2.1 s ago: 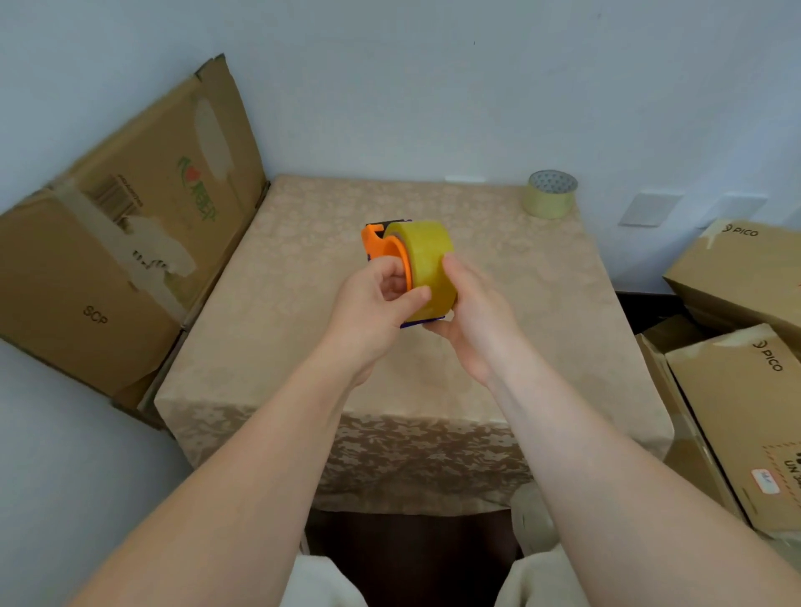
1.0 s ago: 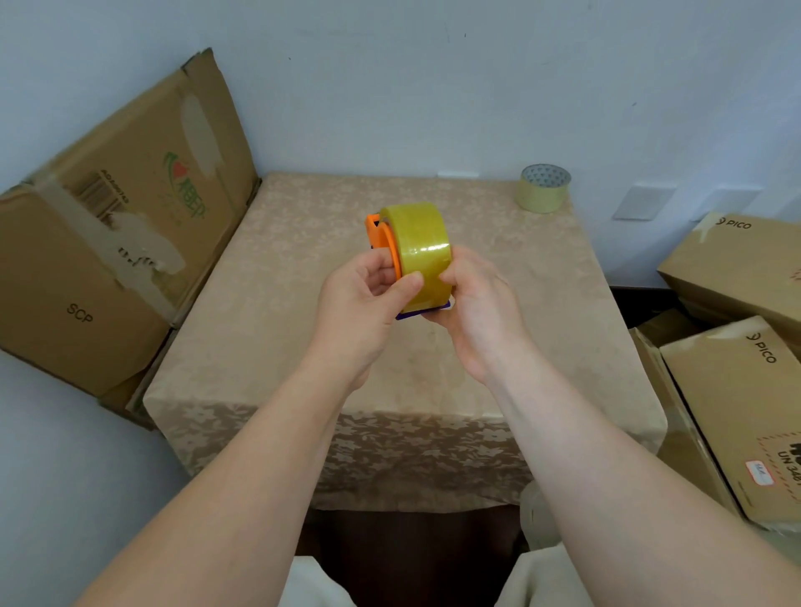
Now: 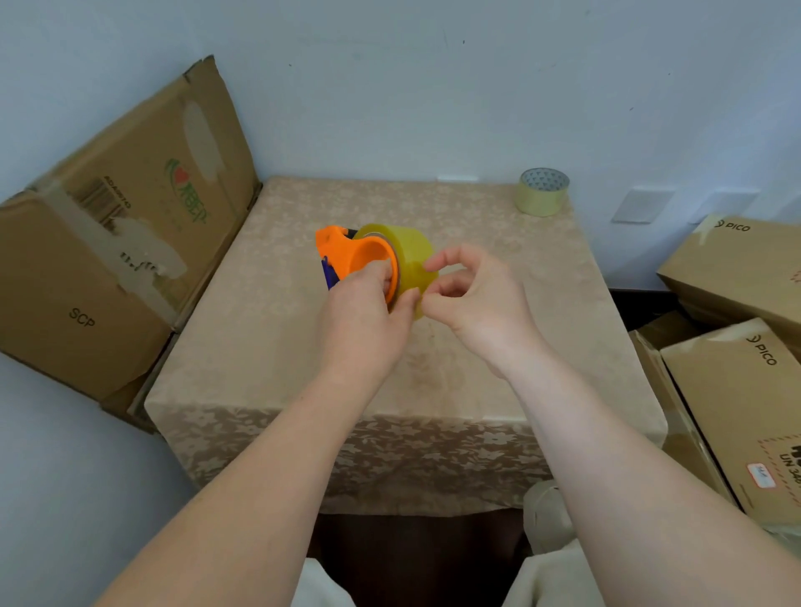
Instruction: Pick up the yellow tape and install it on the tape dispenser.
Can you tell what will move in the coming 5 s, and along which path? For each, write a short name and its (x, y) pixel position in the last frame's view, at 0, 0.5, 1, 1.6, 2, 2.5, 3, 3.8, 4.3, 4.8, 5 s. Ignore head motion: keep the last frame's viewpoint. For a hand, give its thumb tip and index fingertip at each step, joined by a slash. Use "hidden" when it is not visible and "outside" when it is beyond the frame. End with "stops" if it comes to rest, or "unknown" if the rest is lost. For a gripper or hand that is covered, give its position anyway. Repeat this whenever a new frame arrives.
yellow tape roll: (397, 268) (403, 289) (428, 277) (428, 276) (394, 308) (442, 307) (431, 308) (380, 251) (386, 275) (384, 298) (385, 313)
orange and blue tape dispenser: (353, 259) (391, 323) (404, 303) (386, 252) (384, 272) (462, 282) (479, 306) (466, 304) (459, 258) (443, 266) (436, 265)
left hand: (415, 285)/(395, 299) (388, 259)/(404, 271) (413, 269)/(425, 294) (366, 246)/(386, 246) (408, 263)/(393, 244) (429, 338)/(454, 267) (415, 340)/(435, 292) (374, 269)/(347, 216) (346, 255)/(362, 248) (350, 275)/(367, 272) (353, 286)/(371, 279)
right hand: (421, 303)/(423, 274) (410, 302)/(413, 279) (410, 303)/(435, 251) (465, 260)/(440, 254) (410, 259)/(411, 256) (428, 283)/(464, 271) (475, 270)/(448, 284) (478, 272)/(474, 286) (461, 271)/(458, 267) (454, 292)/(435, 270) (451, 287)/(428, 278)

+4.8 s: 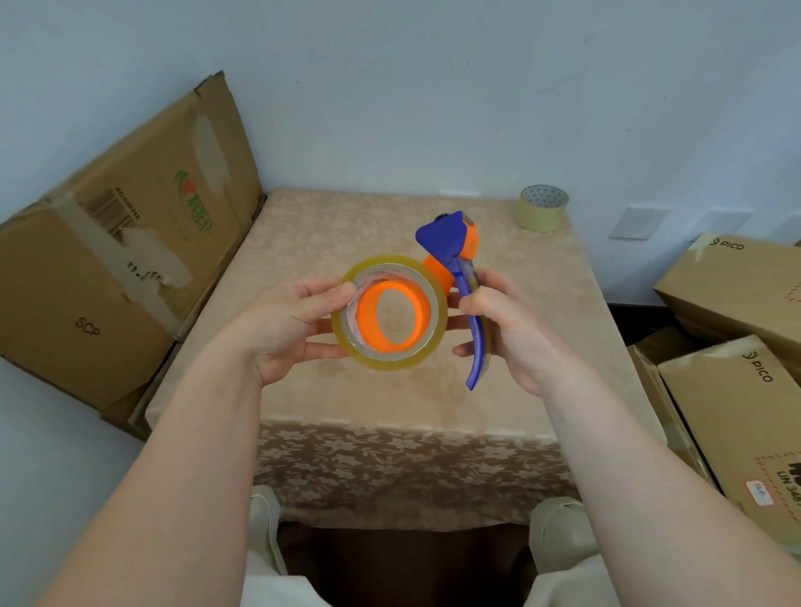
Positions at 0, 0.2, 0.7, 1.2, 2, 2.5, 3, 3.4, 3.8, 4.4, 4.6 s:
yellow tape roll: (389, 312) (390, 327) (375, 356) (400, 311) (410, 306) (419, 275) (446, 246) (450, 255) (434, 266) (415, 278) (410, 280)
orange and blue tape dispenser: (448, 282) (441, 280) (424, 326) (405, 354) (410, 355) (437, 330) (455, 290) (448, 299) (438, 309) (420, 320) (419, 322)
left hand: (358, 289)/(373, 286) (360, 300)/(376, 293) (373, 336)/(393, 276) (366, 279)/(379, 264) (372, 270)/(374, 292) (366, 279)/(372, 286) (346, 268)/(346, 269) (341, 248)/(326, 266) (349, 227)/(359, 243) (349, 223)/(371, 256) (354, 221)/(378, 216)
right hand: (459, 307)/(440, 286) (457, 303)/(433, 292) (407, 397)/(374, 333) (406, 386)/(399, 332) (436, 343)/(421, 338) (432, 352)/(421, 322) (419, 324)/(429, 272) (423, 330)/(447, 285) (410, 352)/(432, 312) (405, 371)/(421, 321) (406, 374)/(412, 317)

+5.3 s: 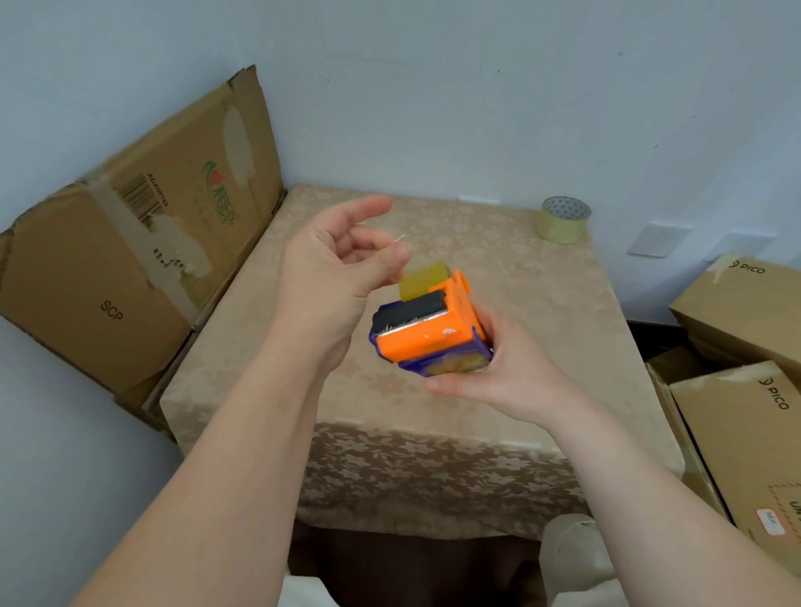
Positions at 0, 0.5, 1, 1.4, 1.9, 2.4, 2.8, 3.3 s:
yellow tape roll: (427, 285) (471, 245) (472, 249) (465, 270) (469, 330) (479, 310) (478, 298) (468, 298)
orange and blue tape dispenser: (436, 327) (477, 295) (471, 295) (453, 305) (459, 301) (476, 278) (466, 269) (455, 274)
left hand: (411, 250)/(395, 199) (431, 231)/(410, 193) (434, 243)/(426, 212) (419, 238)/(414, 202) (368, 257)/(367, 213) (392, 288)/(364, 249) (400, 296)/(402, 286) (400, 296)/(410, 288)
right hand: (425, 383)/(429, 324) (439, 335)/(458, 279) (444, 339)/(456, 280) (437, 363)/(445, 305) (453, 321)/(464, 315) (459, 314)/(475, 301) (439, 295)/(457, 296) (427, 302)/(440, 313)

